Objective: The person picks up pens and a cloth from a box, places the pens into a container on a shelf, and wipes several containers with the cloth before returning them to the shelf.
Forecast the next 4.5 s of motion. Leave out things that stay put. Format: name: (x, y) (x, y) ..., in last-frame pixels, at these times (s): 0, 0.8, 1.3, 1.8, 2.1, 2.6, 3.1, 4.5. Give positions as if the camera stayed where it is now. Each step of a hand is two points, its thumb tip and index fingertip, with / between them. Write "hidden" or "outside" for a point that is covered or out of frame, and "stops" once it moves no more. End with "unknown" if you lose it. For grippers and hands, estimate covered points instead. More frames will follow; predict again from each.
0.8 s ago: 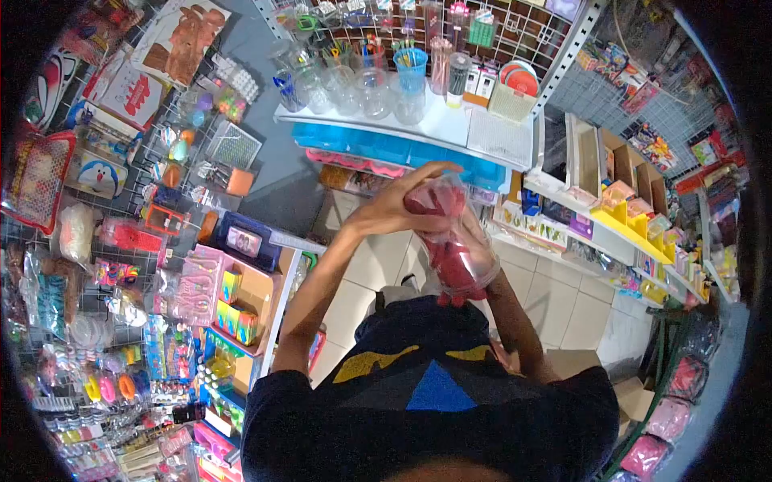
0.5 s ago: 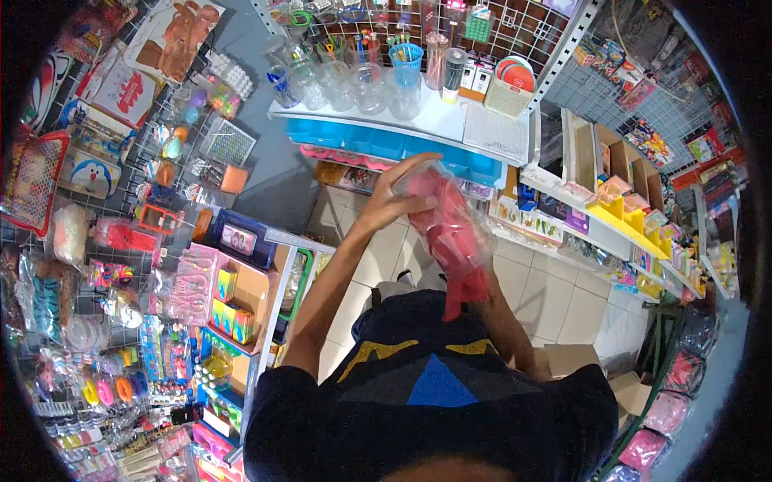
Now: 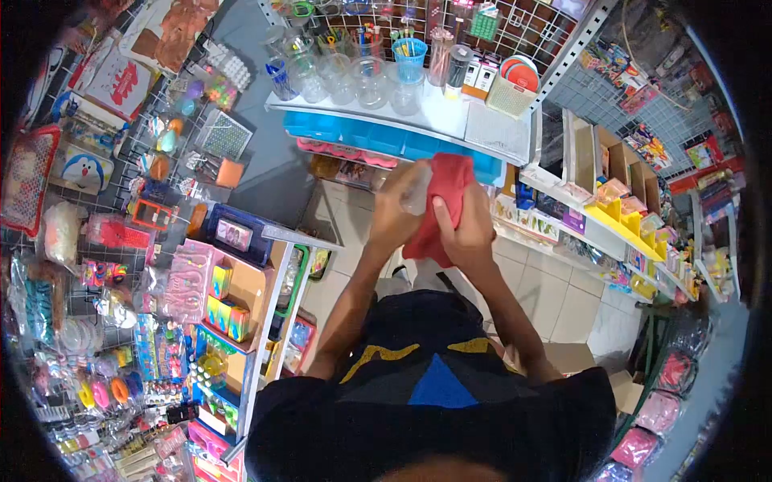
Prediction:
clear plastic jar: (425, 196) (448, 187) (452, 184) (451, 226) (427, 264) (431, 147) (455, 98) (448, 89)
red cloth: (444, 207) (494, 212) (496, 193) (470, 216) (458, 245) (571, 202) (506, 201) (488, 208)
left hand: (431, 198)/(415, 163) (381, 173)/(397, 149) (440, 203)/(419, 177) (446, 277)/(449, 197) (424, 282)/(453, 240) (444, 191)/(413, 142) (464, 124)/(434, 99) (405, 131)/(403, 117)
right hand: (438, 205)/(459, 182) (478, 210)/(456, 189) (506, 167)/(523, 156) (460, 196)/(483, 165) (447, 248)/(466, 201) (549, 185)/(595, 167) (505, 171)/(515, 156) (476, 179)/(477, 175)

